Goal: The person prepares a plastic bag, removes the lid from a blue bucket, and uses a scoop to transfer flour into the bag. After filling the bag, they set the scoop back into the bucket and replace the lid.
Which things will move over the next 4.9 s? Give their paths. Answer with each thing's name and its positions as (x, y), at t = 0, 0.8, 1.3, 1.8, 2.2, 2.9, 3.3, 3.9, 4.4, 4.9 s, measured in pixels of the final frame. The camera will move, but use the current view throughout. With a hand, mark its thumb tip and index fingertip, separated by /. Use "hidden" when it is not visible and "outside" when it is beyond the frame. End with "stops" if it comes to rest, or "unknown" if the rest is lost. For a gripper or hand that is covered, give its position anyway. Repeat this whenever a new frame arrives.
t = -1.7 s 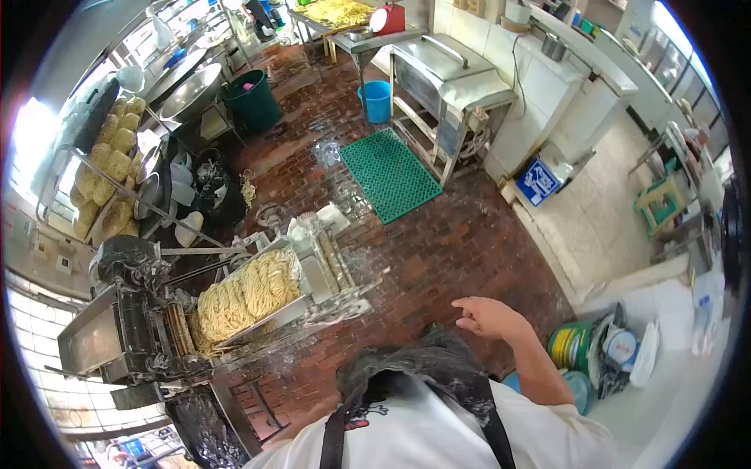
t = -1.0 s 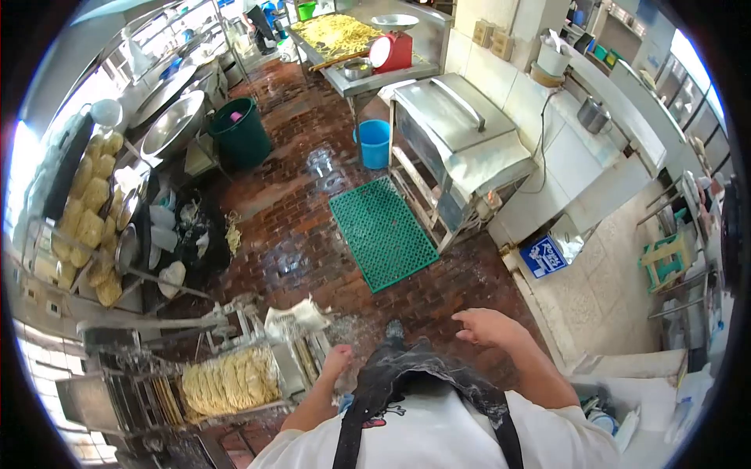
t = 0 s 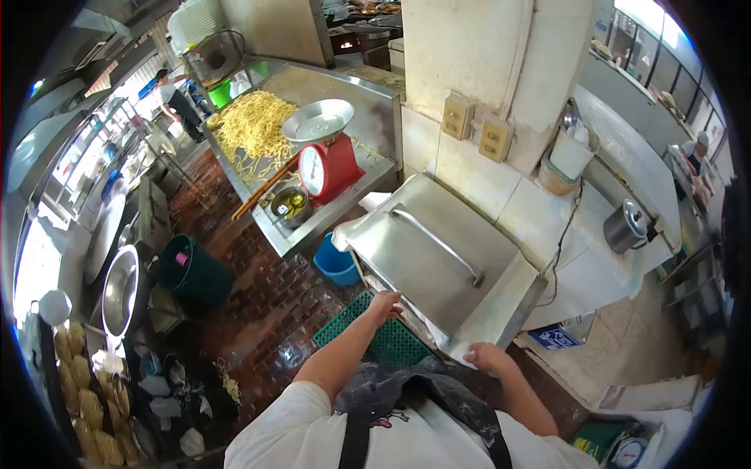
stainless steel mixer lid: (431, 252) (435, 217) (474, 186) (470, 198) (472, 195) (467, 207) stops
white and blue patterned cloth: (352, 225) (386, 246) (400, 212) (370, 149) (490, 266) (494, 346) (436, 310) (451, 288) (394, 254) (427, 258)
left hand: (400, 291)/(400, 295) (415, 217)/(419, 234) (454, 157)/(457, 174) (443, 163)/(440, 183) (443, 160)/(445, 178) (431, 212)/(435, 229) (406, 274)/(437, 291) (464, 242)/(479, 264) (463, 294)/(482, 294) (413, 278)/(436, 276)
right hand: (464, 357)/(471, 352) (443, 332)/(452, 340) (476, 289)/(468, 300) (525, 280)/(593, 304) (513, 234)/(569, 252) (399, 77)/(427, 65) (384, 81)/(404, 66) (371, 99)/(382, 85) (365, 128)/(374, 116) (442, 166)/(449, 155)

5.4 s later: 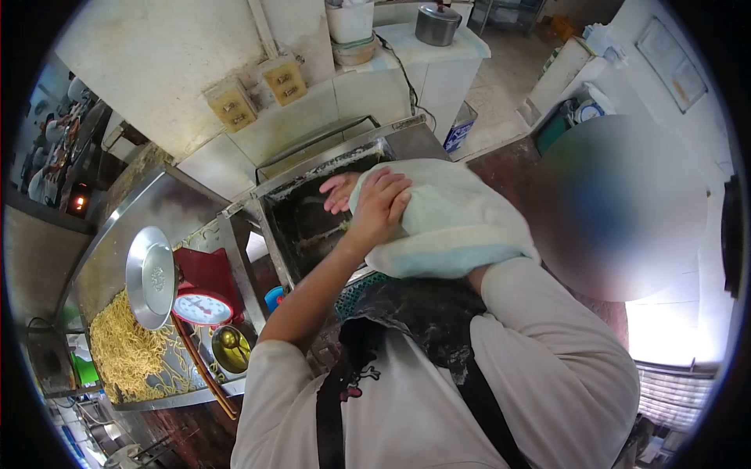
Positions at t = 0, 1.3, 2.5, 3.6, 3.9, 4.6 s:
white and blue patterned cloth: (446, 220) (448, 129) (454, 151) (431, 169) stops
left hand: (419, 208)/(413, 184) (248, 159)/(244, 125) (486, 152)/(476, 112) (393, 337)/(378, 333) (367, 436)/(362, 429) outside
right hand: (342, 209)/(320, 200) (659, 141)/(658, 141) (513, 156)/(515, 127) (414, 249)/(404, 245) (370, 393)/(352, 390) outside

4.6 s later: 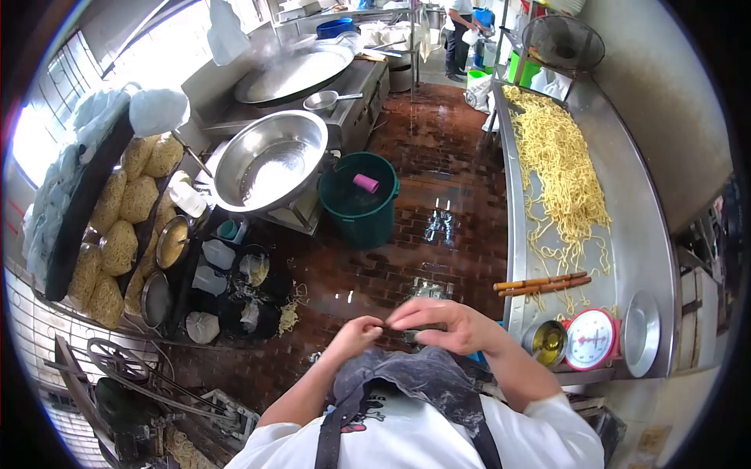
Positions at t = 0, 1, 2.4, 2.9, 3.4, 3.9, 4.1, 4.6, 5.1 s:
left hand: (381, 332)/(381, 326) (289, 189)/(290, 189) outside outside outside outside outside unknown
right hand: (423, 341)/(404, 333) (293, 141)/(301, 139) (304, 435)/(305, 441) outside outside outside outside unknown

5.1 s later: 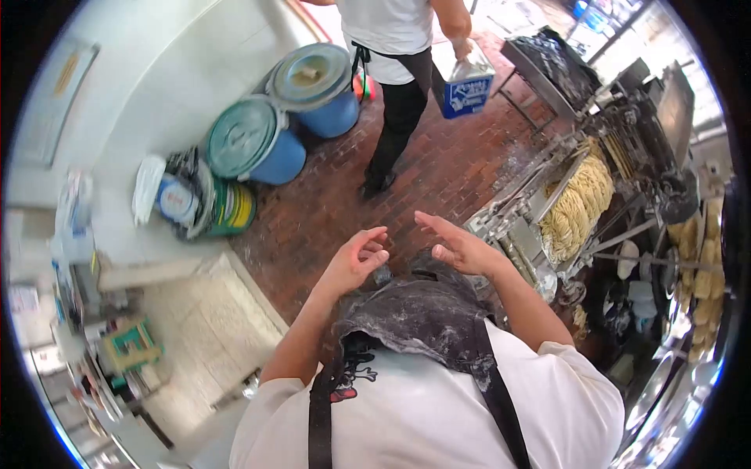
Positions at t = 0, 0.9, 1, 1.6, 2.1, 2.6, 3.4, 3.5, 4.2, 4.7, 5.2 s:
left hand: (384, 253)/(383, 230) (428, 32)/(429, 33) (432, 17)/(433, 19) outside outside outside outside outside outside outside outside
right hand: (431, 254)/(420, 217) outside outside outside outside outside outside outside outside outside outside

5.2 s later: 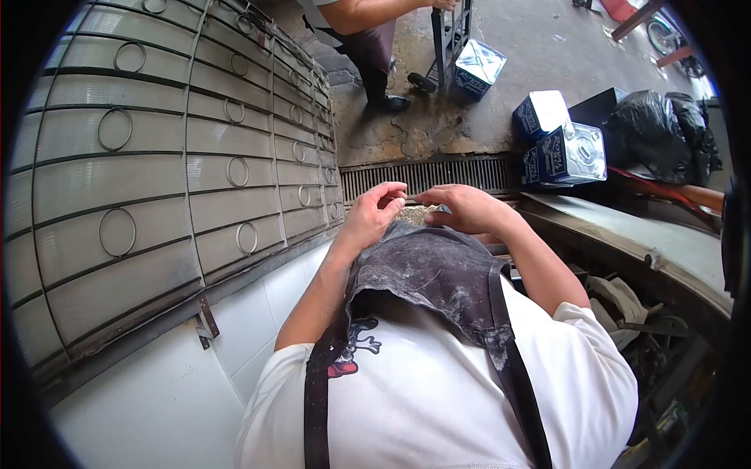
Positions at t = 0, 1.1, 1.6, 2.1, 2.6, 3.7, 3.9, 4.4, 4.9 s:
left hand: (402, 202)/(405, 189) (408, 186)/(409, 174) (406, 185)/(409, 173) (401, 184)/(404, 172) (398, 184)/(399, 174) (394, 187)/(396, 175) (397, 188)/(399, 177) (394, 191)/(396, 179) (343, 160)/(348, 152)
right hand: (430, 220)/(421, 200) (436, 202)/(427, 184) (433, 202)/(424, 183) (428, 200)/(419, 182) (424, 199)/(415, 182) (419, 202)/(409, 184) (420, 204)/(411, 186) (417, 207)/(409, 190) (367, 169)/(362, 153)

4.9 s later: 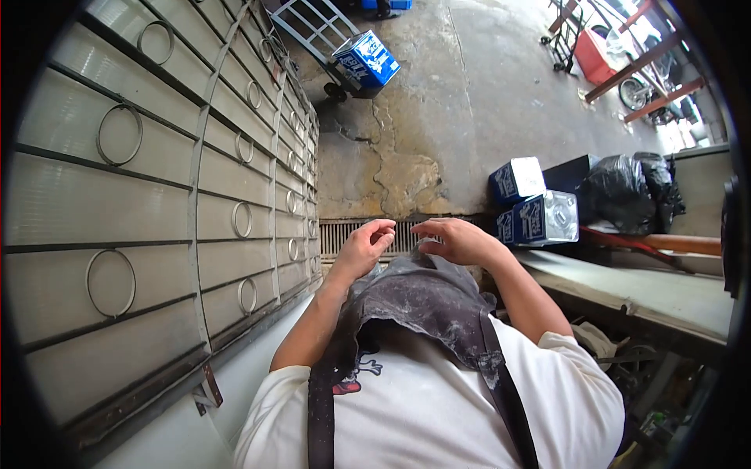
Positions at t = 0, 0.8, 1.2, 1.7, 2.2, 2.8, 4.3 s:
white plastic bag with blue print: hidden (276, 63) (276, 63) (276, 63) (267, 64) (266, 59) (276, 41)
left hand: (391, 235)/(392, 225) (364, 110)/(364, 109) (350, 62)/(349, 64) (318, 19)/(317, 21) (313, 20)/(310, 24) (308, 21)/(306, 27) (299, 30)/(299, 34)
right hand: (424, 250)/(415, 232) (402, 84)/(396, 79) (364, 38)/(357, 37) (326, 21)/(323, 24) (281, 59)/(280, 63) (276, 52)/(280, 53) (283, 35)/(285, 35)

